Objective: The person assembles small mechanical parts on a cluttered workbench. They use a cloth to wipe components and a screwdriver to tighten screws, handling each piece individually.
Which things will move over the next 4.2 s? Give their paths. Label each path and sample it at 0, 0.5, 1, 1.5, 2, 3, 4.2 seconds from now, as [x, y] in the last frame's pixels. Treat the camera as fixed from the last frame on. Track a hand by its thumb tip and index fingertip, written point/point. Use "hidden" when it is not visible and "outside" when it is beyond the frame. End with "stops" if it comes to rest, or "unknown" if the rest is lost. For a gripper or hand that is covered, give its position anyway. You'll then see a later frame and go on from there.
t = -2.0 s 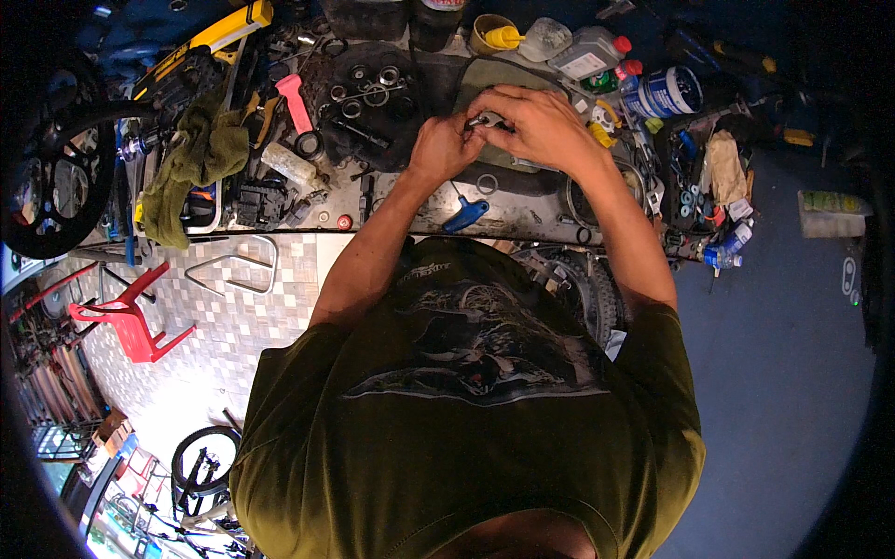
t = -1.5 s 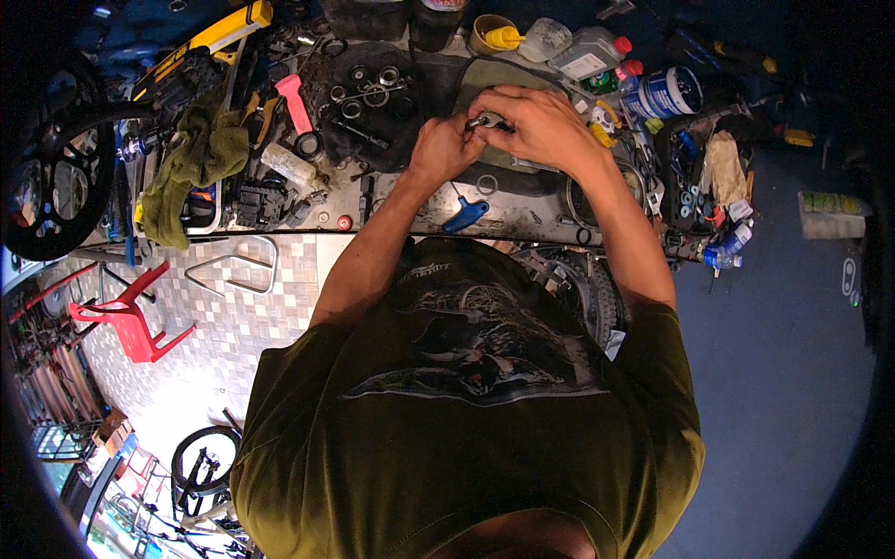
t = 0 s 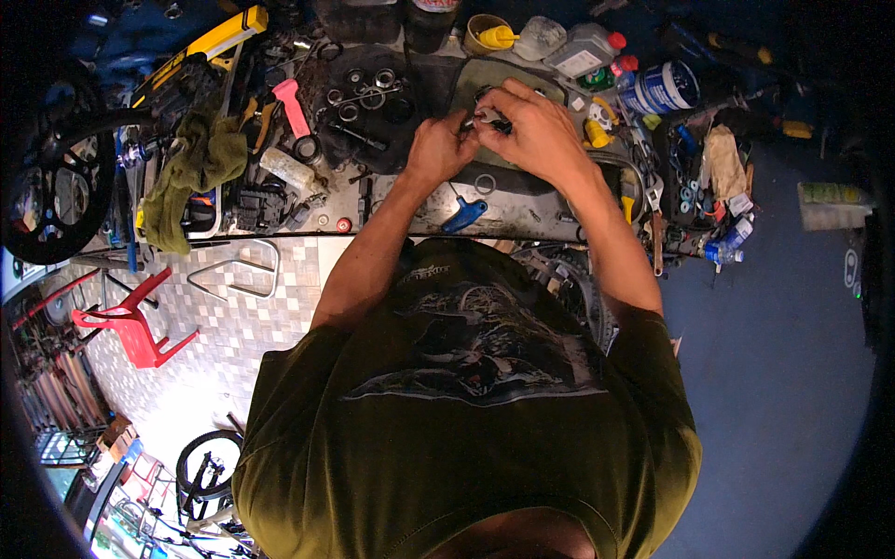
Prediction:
right hand: [486, 127]/[489, 109] [488, 128]/[494, 105] [488, 127]/[492, 105] [491, 128]/[493, 104] [490, 130]/[483, 108] [490, 130]/[494, 105] [528, 119]/[519, 119]

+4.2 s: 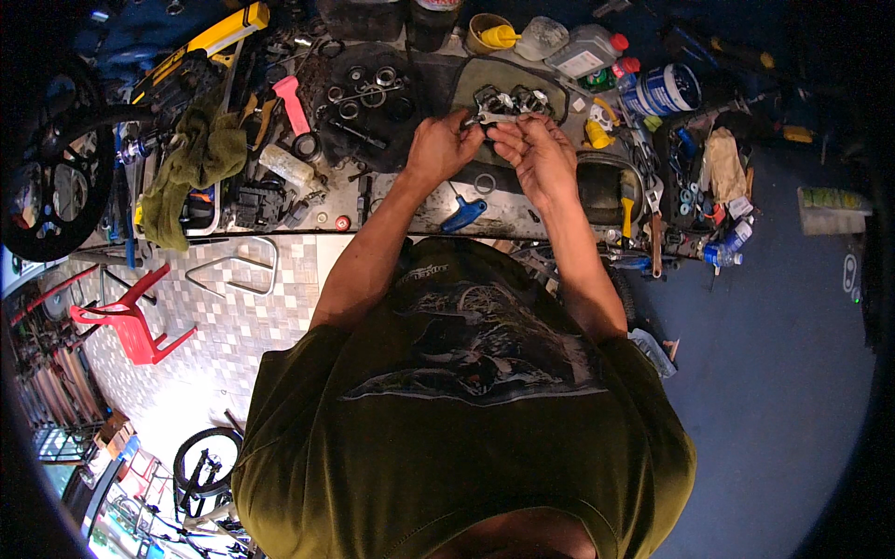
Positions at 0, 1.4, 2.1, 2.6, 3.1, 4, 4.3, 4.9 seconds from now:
silver open-end wrench: [503, 119] [462, 152] [497, 106] [473, 99] [481, 104] [497, 113] [486, 122] [495, 116]
left hand: [477, 128]/[465, 124] [476, 140]/[474, 123] [478, 130]/[467, 125] [480, 131]/[468, 128] [475, 146]/[470, 123] [476, 132]/[468, 116] stops
right hand: [528, 119]/[519, 118] [443, 163]/[454, 138] [509, 97]/[509, 81] [456, 77]/[450, 61] [447, 144]/[434, 114] [492, 121]/[508, 111] [470, 126]/[487, 114] [475, 125]/[485, 112]

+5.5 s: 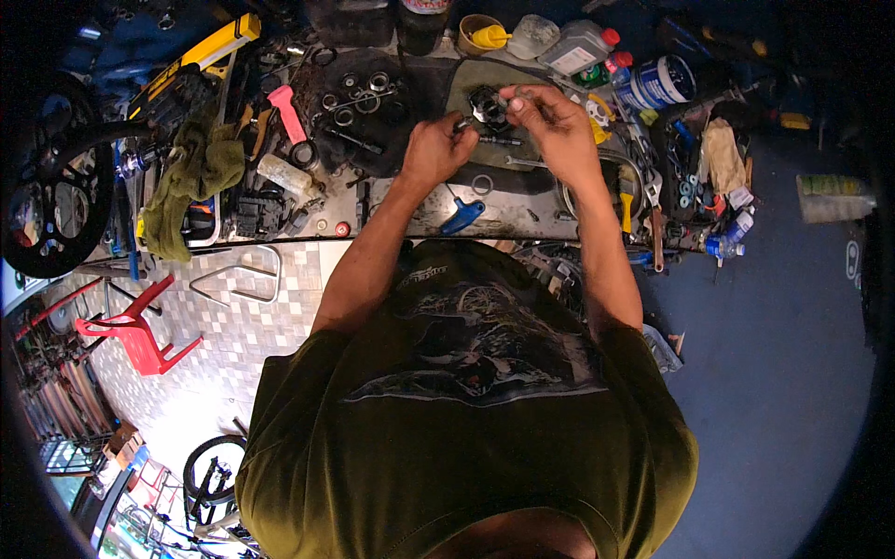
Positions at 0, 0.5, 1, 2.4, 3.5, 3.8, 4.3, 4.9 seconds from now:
silver open-end wrench: [496, 109] [495, 111] [492, 111] [490, 114] [480, 132] [478, 135] [498, 152] [483, 127]
right hand: [512, 105]/[509, 94] [506, 93]/[506, 97] [498, 113]/[493, 114] [478, 122]/[473, 114] [481, 133]/[483, 133] [481, 136]/[481, 135] [497, 148]/[489, 145] [470, 135]/[474, 115]

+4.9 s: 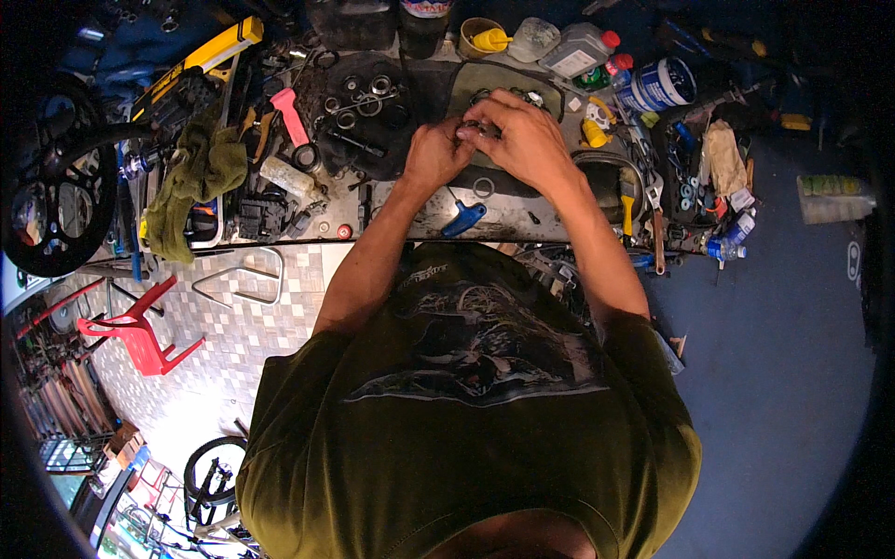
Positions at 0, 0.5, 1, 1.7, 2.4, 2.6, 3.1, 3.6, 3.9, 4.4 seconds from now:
silver open-end wrench: [484, 130] [483, 132] [486, 127] [480, 133] [483, 128] [482, 128] [482, 130] [491, 127] [486, 130] [464, 133]

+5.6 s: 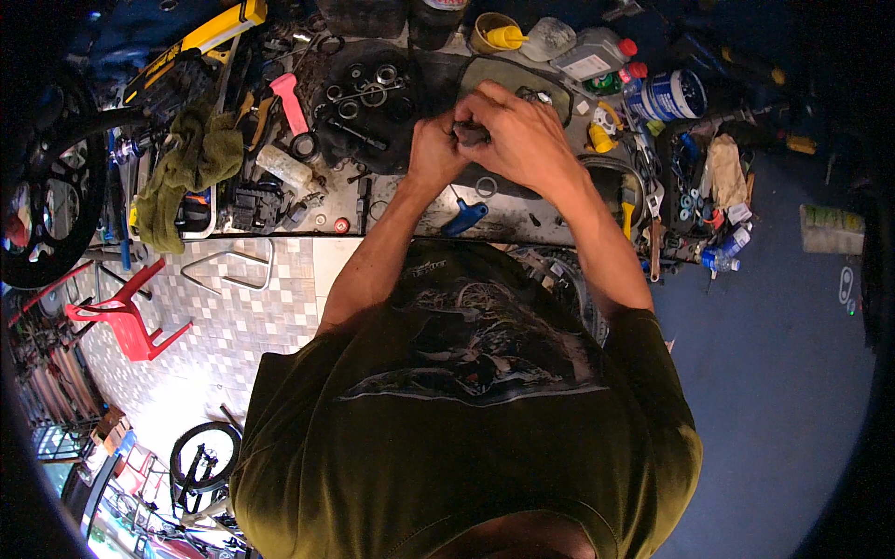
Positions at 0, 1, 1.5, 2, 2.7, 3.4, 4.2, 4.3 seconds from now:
silver open-end wrench: [473, 134] [494, 121] [489, 124] [487, 118] [478, 116] [479, 114] [487, 122] [488, 120]
right hand: [473, 139]/[474, 116] [484, 132]/[482, 110] [478, 139]/[472, 118] [480, 133]/[474, 114] [482, 121]/[464, 111] [487, 121]/[477, 110] [499, 125]/[490, 109] [501, 122]/[493, 106]

